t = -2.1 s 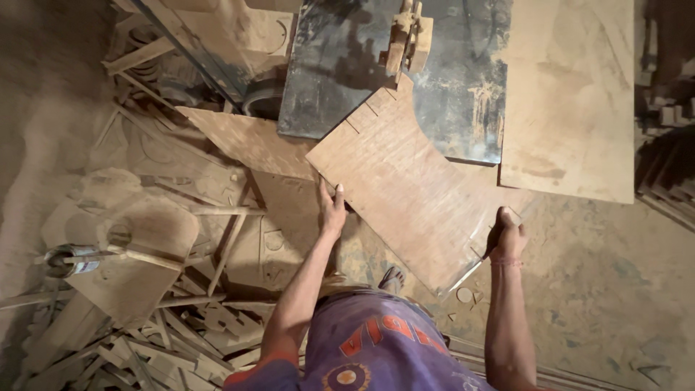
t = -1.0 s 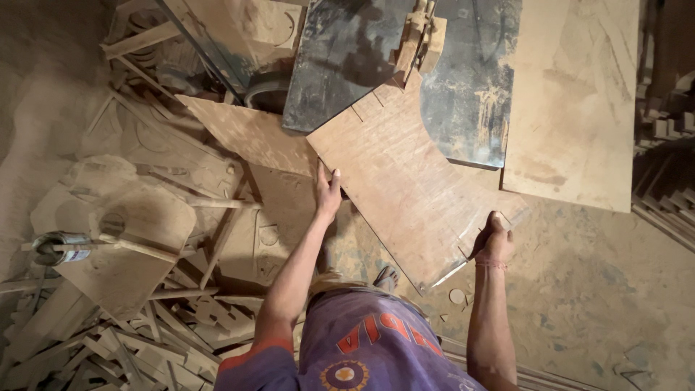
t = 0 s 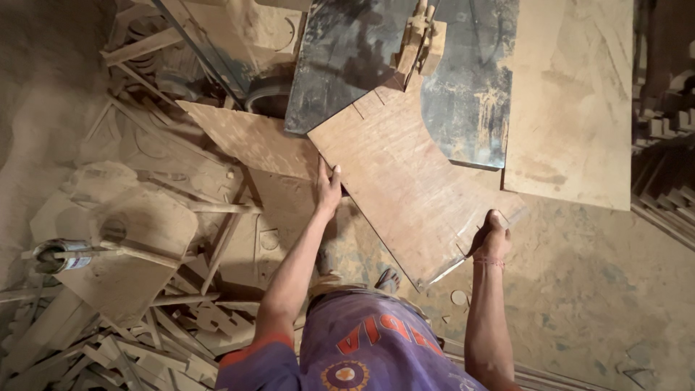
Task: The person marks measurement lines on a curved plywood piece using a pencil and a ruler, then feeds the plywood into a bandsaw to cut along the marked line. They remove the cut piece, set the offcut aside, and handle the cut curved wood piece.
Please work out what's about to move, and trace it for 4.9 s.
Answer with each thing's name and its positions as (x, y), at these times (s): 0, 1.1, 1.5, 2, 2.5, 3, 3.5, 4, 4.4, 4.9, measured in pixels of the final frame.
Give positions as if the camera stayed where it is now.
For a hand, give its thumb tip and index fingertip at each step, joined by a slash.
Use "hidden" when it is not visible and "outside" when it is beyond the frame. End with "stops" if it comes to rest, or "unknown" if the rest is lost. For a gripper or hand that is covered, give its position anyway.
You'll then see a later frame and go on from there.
notched plywood panel: (402, 179) (400, 173) (398, 171) (396, 168) (392, 164) (388, 160) (387, 158) (385, 152) stops
left hand: (341, 161)/(321, 145) (390, 223)/(356, 186) (408, 287)/(386, 229) (411, 284)/(382, 228) (404, 276)/(377, 227) (402, 265)/(374, 222) (402, 260)/(373, 216) (393, 252)/(370, 209) (395, 244)/(369, 207) (397, 243)/(369, 207)
right hand: (498, 204)/(501, 203) (494, 199)/(500, 196) (490, 200)/(495, 200) (488, 197)/(495, 201) (481, 200)/(489, 199) (476, 196)/(483, 196) (476, 192)/(482, 194) (472, 190)/(478, 192) (464, 189)/(462, 193) (455, 227)/(488, 177)

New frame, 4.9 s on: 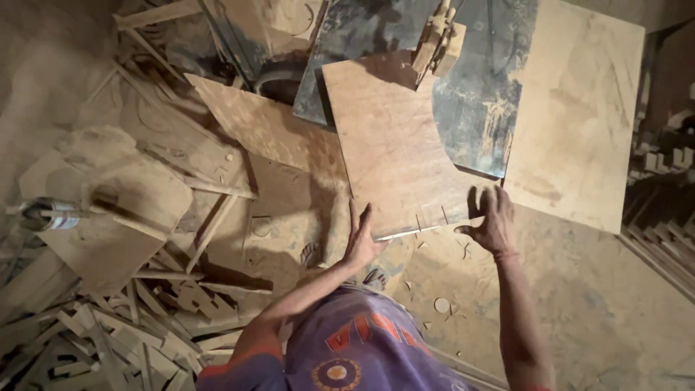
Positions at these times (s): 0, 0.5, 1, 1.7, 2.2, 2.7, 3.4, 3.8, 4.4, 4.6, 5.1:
notched plywood panel: (391, 143) (389, 143) (388, 140) (386, 135) (384, 132) (381, 129) (380, 122) (382, 120) (384, 116) (384, 114) (385, 109)
left hand: (392, 238)/(368, 200) (389, 240)/(367, 202) (384, 236)/(364, 198) (374, 230)/(356, 189) (370, 227)/(352, 185) (363, 221)/(346, 180) (359, 215)/(343, 171) (360, 213)/(345, 169) (363, 208)/(347, 161) (362, 205)/(347, 157) (359, 198)/(344, 149)
right hand: (450, 229)/(488, 183) (446, 228)/(459, 181) (444, 226)/(456, 181) (433, 226)/(449, 181) (427, 223)/(446, 178) (422, 222)/(442, 179) (415, 217)/(437, 174) (417, 215)/(438, 172) (418, 211)/(440, 167) (416, 209)/(439, 165) (413, 204)/(437, 160)

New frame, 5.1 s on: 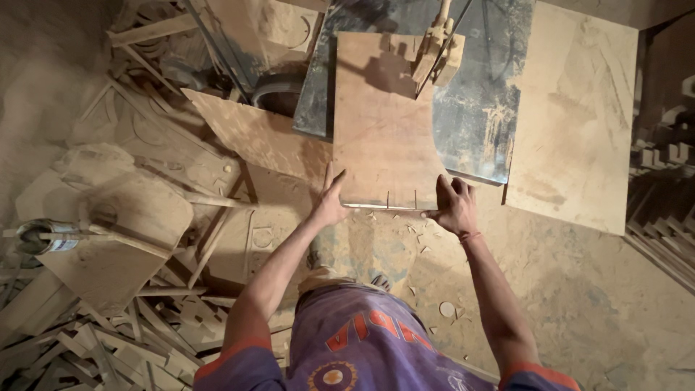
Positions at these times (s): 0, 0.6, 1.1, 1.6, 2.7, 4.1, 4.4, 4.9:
notched plywood panel: (386, 121) (384, 118) (386, 115) (385, 109) (385, 97) (390, 88) (390, 86) (390, 80)
left hand: (363, 211)/(347, 163) (360, 208)/(342, 160) (362, 202)/(341, 153) (361, 195)/(341, 145) (359, 181)/(342, 130) (363, 169)/(346, 122) (363, 166)/(348, 119) (360, 161)/(348, 115)
right hand: (417, 215)/(440, 170) (414, 215)/(435, 174) (409, 208)/(433, 166) (406, 204)/(431, 163) (402, 192)/(430, 152) (412, 181)/(434, 143) (414, 180)/(436, 143) (410, 175)/(434, 137)

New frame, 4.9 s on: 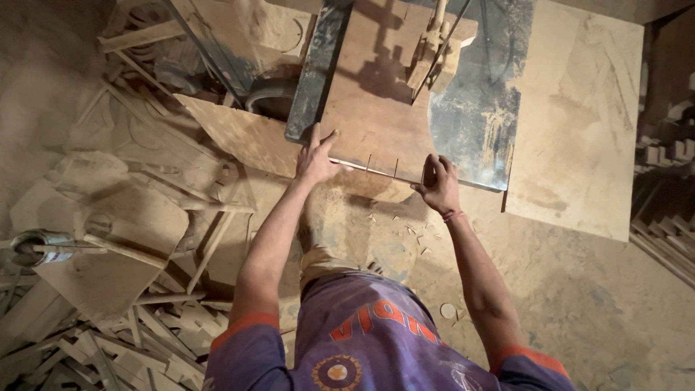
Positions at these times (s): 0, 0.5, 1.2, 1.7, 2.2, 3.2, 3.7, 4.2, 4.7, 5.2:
notched plywood panel: (383, 86) (383, 83) (383, 80) (383, 75) (385, 72) (388, 61) (384, 59) stops
left hand: (354, 170)/(341, 123) (351, 168)/(338, 122) (371, 171)/(354, 121) (375, 158)/(357, 115) (374, 154)/(357, 112) (372, 144)/(359, 102) (372, 143)/(357, 101) (385, 151)/(373, 110) (386, 141)/(377, 101) (385, 139)/(378, 99)
right hand: (406, 184)/(430, 145) (401, 185)/(426, 148) (398, 177)/(424, 143) (396, 172)/(420, 145) (396, 169)/(421, 142) (396, 161)/(421, 133) (396, 161)/(420, 136) (400, 157)/(417, 145) (397, 151)/(418, 138) (397, 149)/(416, 137)

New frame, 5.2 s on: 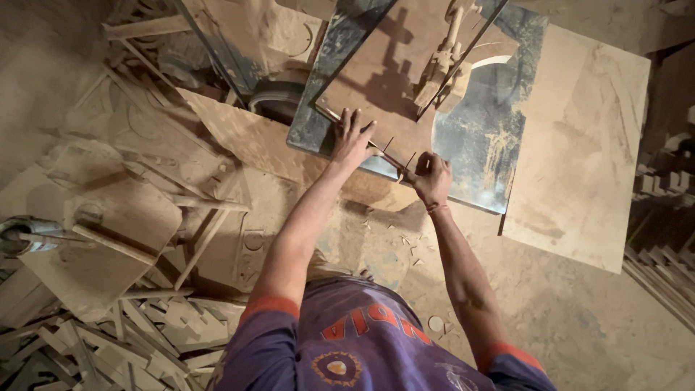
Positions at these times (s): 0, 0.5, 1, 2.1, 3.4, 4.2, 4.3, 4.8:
notched plywood panel: (395, 70) (397, 66) (395, 64) (397, 60) (400, 50) (405, 42) stops
left hand: (389, 154)/(384, 114) (394, 153)/(391, 111) (390, 153)/(388, 110) (391, 142)/(390, 99) (392, 133)/(392, 91) (394, 128)/(394, 86) stops
right hand: (399, 167)/(420, 156) (398, 163)/(421, 145) (400, 166)/(419, 160) (425, 143)/(426, 133) (426, 135)/(428, 129) stops

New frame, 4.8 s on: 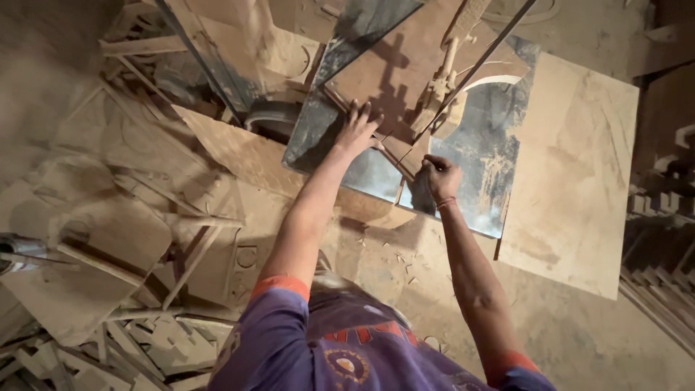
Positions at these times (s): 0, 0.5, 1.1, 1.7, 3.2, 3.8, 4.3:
notched plywood panel: (402, 66) (399, 69) (404, 64) (406, 62) (405, 66) (391, 75) (378, 84)
curved plywood strip: hidden (459, 109) (469, 105) (470, 105) (474, 125) (476, 141) (477, 152)
left hand: (390, 148)/(392, 107) (386, 143)/(390, 101) (381, 135)/(388, 95) (380, 137)/(386, 97) (384, 90)/(361, 52) (358, 110)/(333, 79) (331, 112)/(298, 91)
right hand: (422, 155)/(424, 149) (422, 153)/(426, 151) (410, 179)/(426, 184) (404, 175)/(419, 176) (440, 203)/(469, 198) (455, 225)/(475, 226) (463, 236)/(483, 234)

